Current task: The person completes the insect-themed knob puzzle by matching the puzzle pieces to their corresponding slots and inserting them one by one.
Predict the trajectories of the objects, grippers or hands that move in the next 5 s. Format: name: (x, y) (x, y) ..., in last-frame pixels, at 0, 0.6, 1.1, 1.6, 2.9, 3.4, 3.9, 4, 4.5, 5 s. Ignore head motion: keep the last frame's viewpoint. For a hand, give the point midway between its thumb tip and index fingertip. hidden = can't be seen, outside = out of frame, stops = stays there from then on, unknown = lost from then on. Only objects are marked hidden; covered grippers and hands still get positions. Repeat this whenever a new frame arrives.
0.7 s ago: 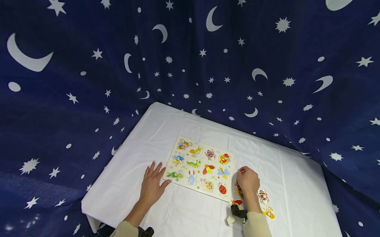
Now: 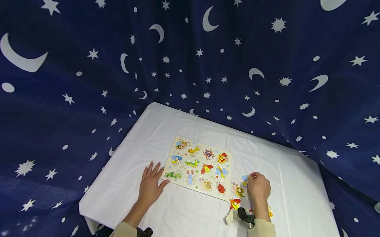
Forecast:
blue butterfly puzzle piece: (245, 180) (245, 180) (237, 171) (235, 171) (221, 171) stops
right hand: (258, 180) (253, 185) (245, 175) (242, 175) (229, 174) (227, 174) (229, 173) (231, 173) (242, 180) (256, 192)

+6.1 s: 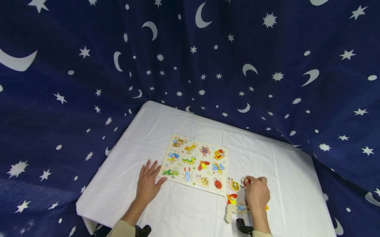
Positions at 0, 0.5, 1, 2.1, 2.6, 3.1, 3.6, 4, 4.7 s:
red ladybug puzzle piece: (245, 182) (243, 178) (234, 179) (219, 182) stops
right hand: (253, 182) (251, 179) (241, 179) (224, 183) (222, 184) (222, 183) (225, 182) (230, 181) (237, 183)

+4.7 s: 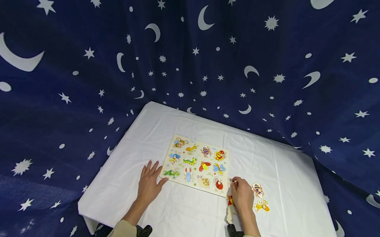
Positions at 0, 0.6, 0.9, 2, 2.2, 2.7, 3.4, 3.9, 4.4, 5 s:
snail puzzle piece: (232, 183) (233, 184) (233, 184) (223, 179) (220, 177) (209, 178) (202, 179) stops
right hand: (238, 184) (242, 188) (241, 188) (232, 181) (228, 179) (217, 180) (210, 181) (209, 183) (208, 183) (212, 183)

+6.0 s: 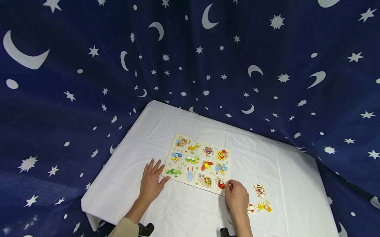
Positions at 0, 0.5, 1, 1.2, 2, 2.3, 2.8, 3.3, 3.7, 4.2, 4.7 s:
red-winged yellow fly puzzle piece: hidden hidden (233, 198) (234, 195) (228, 187) (224, 183) (218, 174) (212, 170) (206, 166) stops
right hand: (232, 187) (238, 197) (240, 202) (242, 199) (234, 187) (230, 184) (223, 174) (217, 169) (213, 165) stops

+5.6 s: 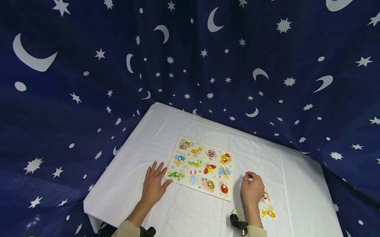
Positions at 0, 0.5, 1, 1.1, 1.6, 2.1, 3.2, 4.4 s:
striped spider puzzle piece: (265, 196) (265, 196) (263, 193) (263, 194) (253, 186) (241, 176) (224, 160) (212, 155)
right hand: (253, 177) (273, 191) (272, 197) (272, 197) (263, 188) (248, 178) (231, 162) (219, 155)

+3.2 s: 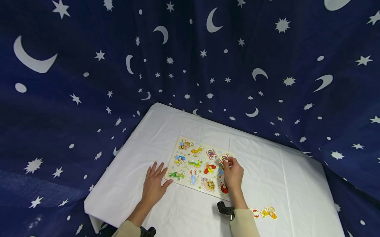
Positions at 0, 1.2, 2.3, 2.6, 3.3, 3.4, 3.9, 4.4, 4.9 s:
striped spider puzzle piece: (224, 160) (213, 155) stops
right hand: (231, 162) (219, 155) (217, 154) (216, 154) (222, 156) (224, 157) (228, 164) (234, 169) (240, 177)

